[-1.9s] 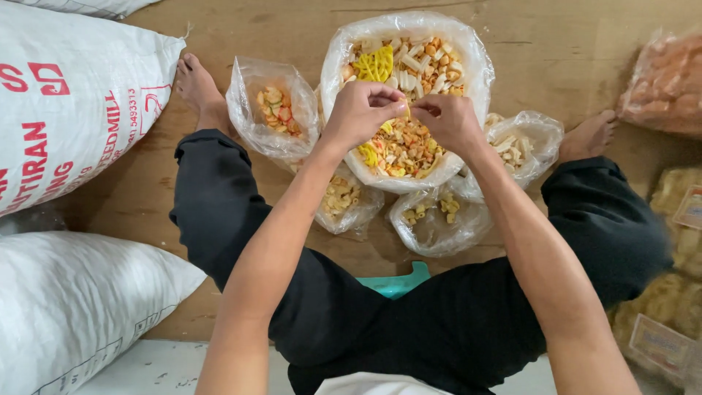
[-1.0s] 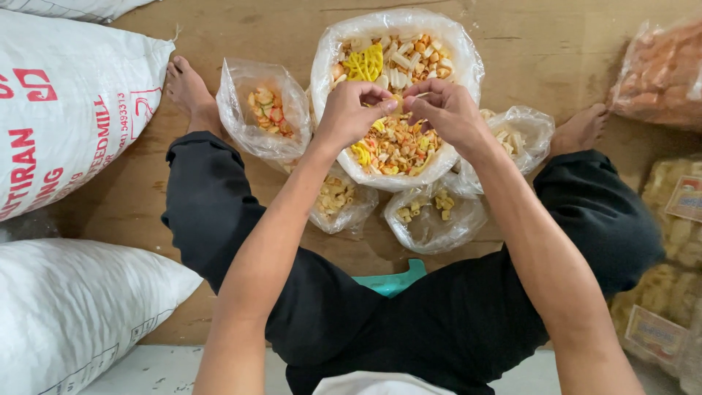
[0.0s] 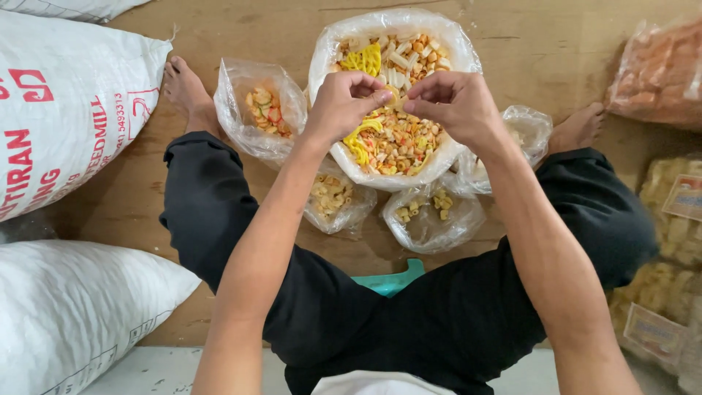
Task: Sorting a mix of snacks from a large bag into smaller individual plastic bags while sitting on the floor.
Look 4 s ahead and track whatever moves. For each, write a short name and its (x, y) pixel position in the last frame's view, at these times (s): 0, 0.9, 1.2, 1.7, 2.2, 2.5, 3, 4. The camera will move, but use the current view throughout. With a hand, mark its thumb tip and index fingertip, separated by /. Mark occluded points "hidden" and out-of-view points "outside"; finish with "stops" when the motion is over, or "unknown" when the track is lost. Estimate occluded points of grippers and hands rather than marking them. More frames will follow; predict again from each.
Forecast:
left hand: (393, 98)/(389, 95) (352, 182)/(353, 181) (352, 190)/(353, 173) (361, 177)/(355, 168) (370, 153)/(368, 155) (382, 88)/(381, 104) (379, 85)/(375, 83) (378, 82)/(375, 76)
right hand: (402, 107)/(407, 99) (423, 94)/(426, 88) (426, 127)/(421, 123) (424, 124)/(418, 125) (415, 113)/(413, 114) (394, 99)/(387, 93) (389, 120)/(383, 106) (371, 141)/(382, 143)

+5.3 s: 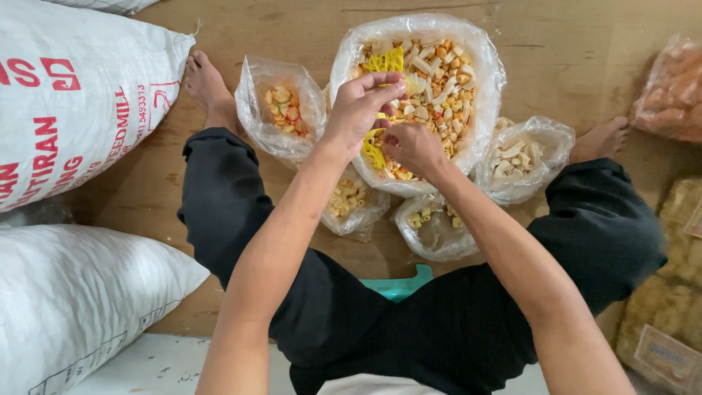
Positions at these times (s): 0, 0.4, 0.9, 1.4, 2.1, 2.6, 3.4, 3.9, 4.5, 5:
left hand: (405, 89)/(403, 80) (412, 91)/(409, 83) (415, 93)/(409, 80) (415, 88)/(412, 104) (346, 205)/(350, 189) (362, 148)/(365, 147) (367, 158)/(363, 152) (352, 156)/(355, 170) (377, 153)/(375, 152) (422, 144)/(414, 131)
right hand: (389, 143)/(388, 146) (425, 86)/(432, 79) (425, 90)/(420, 80) (431, 94)/(426, 76) (464, 86)/(462, 74) (456, 136)/(451, 132) (448, 136)/(439, 131) (466, 124)/(463, 123) (440, 122)/(442, 115) (431, 126)/(429, 121)

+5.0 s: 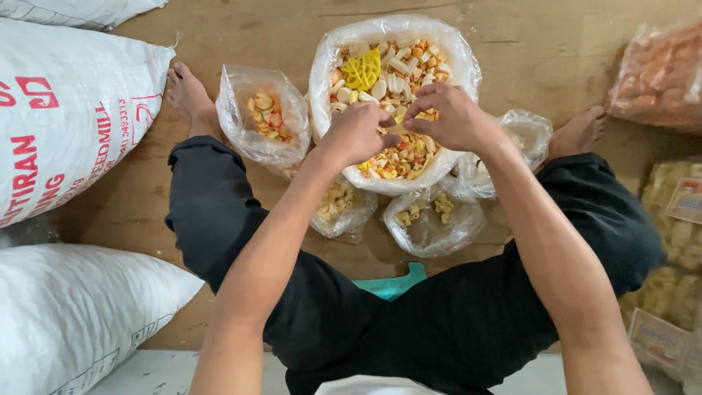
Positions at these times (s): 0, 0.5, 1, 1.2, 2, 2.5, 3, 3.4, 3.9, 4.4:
white snack piece: hidden hidden hidden hidden hidden hidden hidden hidden (504, 139) (490, 130)
left hand: (402, 142)/(394, 131) (328, 207)/(329, 194) (331, 171)/(335, 173) (341, 150)/(346, 156) (350, 138)/(359, 147) (395, 135)/(394, 132) (351, 127)/(351, 126) (342, 125)/(345, 128) (348, 134)/(347, 138) (340, 136)/(340, 141)
right hand: (408, 125)/(407, 120) (385, 138)/(381, 127) (355, 143)/(351, 125) (371, 134)/(372, 123) (497, 131)/(500, 113) (431, 148)/(436, 143) (423, 141)/(420, 140) (446, 128)/(447, 126) (509, 138)/(502, 136) (488, 138)/(481, 125)

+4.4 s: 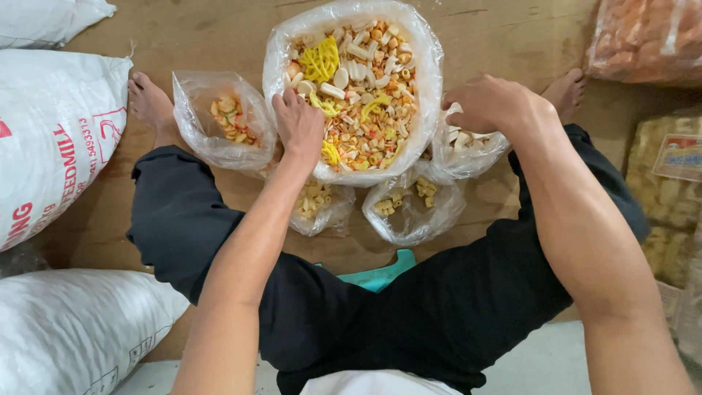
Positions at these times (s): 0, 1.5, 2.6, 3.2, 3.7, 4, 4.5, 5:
left hand: (305, 131)/(305, 137) (297, 218)/(301, 204) (332, 142)/(324, 127) (287, 208)/(288, 195) (297, 189)/(296, 181) (305, 181)/(303, 169) (324, 155)/(319, 144) (296, 202)/(291, 191)
right hand: (449, 119)/(444, 106) (368, 146)/(364, 141) (324, 139)/(331, 131) (351, 145)/(349, 144) (350, 138)/(354, 138) (354, 139)/(355, 137) (332, 145)/(336, 152) (320, 129)/(310, 111)

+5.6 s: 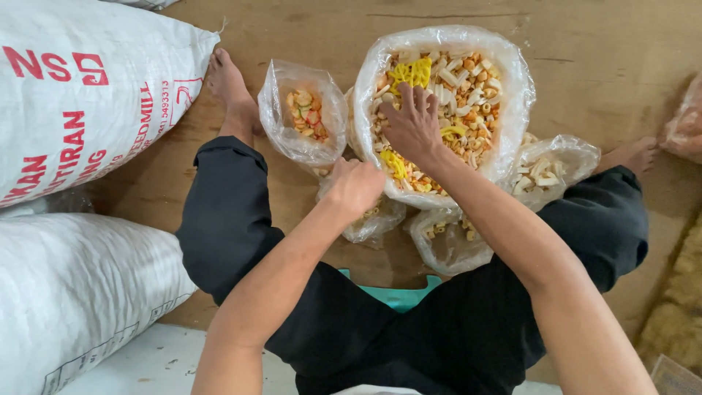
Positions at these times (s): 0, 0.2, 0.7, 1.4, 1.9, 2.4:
left hand: (369, 194)/(368, 193) (368, 189)/(368, 191) (367, 188)/(366, 188) (421, 153)/(417, 137) (374, 198)/(368, 186) (426, 175)/(427, 160)
right hand: (390, 128)/(389, 113) (386, 121)/(390, 115) (386, 129)/(398, 116) (423, 143)/(418, 151) (467, 140)/(457, 147) (437, 167)/(427, 172)

